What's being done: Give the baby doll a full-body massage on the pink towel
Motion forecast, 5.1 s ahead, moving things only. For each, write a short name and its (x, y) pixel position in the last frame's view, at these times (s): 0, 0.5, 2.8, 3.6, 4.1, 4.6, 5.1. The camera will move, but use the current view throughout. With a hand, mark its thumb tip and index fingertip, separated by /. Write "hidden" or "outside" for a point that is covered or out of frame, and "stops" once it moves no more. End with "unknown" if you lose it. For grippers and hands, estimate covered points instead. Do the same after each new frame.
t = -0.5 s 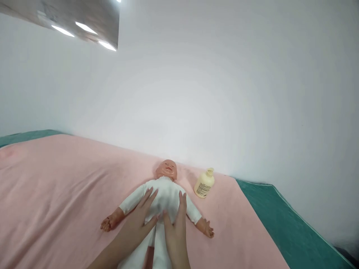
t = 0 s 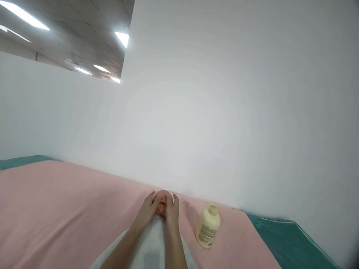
baby doll in white outfit: (153, 249) (154, 244) (150, 249) (150, 252) (148, 234) (161, 191) (150, 226)

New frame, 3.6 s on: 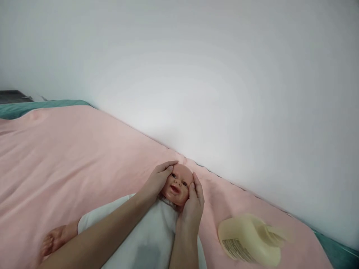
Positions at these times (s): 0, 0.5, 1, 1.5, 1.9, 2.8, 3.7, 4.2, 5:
baby doll in white outfit: (151, 238) (154, 214) (181, 167) (159, 204) (158, 227) (154, 234) (154, 234) (154, 234) (158, 229)
left hand: (175, 164)/(179, 161) (181, 172)/(179, 162) (179, 168)/(177, 160) (175, 166)/(179, 160) (179, 167)/(180, 163) (180, 170)/(179, 164) (180, 169)/(179, 163) (177, 166)/(179, 162) (172, 181)/(168, 165)

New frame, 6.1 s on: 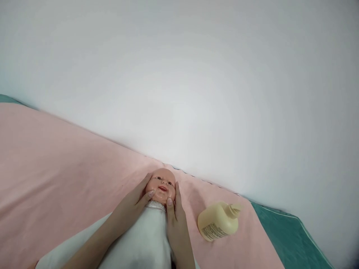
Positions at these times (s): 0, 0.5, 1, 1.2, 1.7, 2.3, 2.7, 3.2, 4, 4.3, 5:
left hand: (152, 189)/(150, 173) (156, 194)/(150, 174) (150, 186)/(149, 173) (149, 182)/(150, 173) (156, 195)/(149, 174) (150, 185)/(149, 172) (156, 194)/(149, 173) (150, 185)/(150, 172) (155, 191)/(149, 173) (150, 183)/(150, 172) (156, 192)/(150, 173)
right hand: (172, 195)/(177, 182) (164, 195)/(178, 181) (174, 192)/(178, 181) (174, 192)/(178, 182) (165, 194)/(177, 181) (176, 192)/(178, 182) (165, 194)/(179, 182) (173, 192)/(180, 181) (167, 193)/(178, 181) (175, 191)/(178, 181) (167, 192)/(179, 181)

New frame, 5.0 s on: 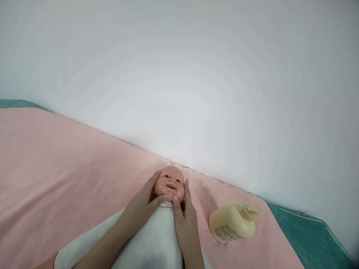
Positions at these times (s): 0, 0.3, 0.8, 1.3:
left hand: (165, 191)/(158, 171) (159, 183)/(157, 170) (165, 190)/(158, 171) (161, 186)/(158, 170)
right hand: (177, 192)/(188, 179) (185, 191)/(188, 180) (174, 192)/(188, 179) (183, 191)/(189, 180)

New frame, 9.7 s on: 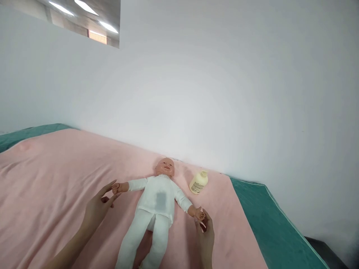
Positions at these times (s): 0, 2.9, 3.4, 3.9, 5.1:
left hand: (118, 191)/(115, 182) (193, 169)/(192, 168) (173, 196)/(176, 178) (167, 202)/(170, 184) (145, 186)/(150, 180)
right hand: (198, 215)/(202, 209) (202, 181)/(206, 167) unknown

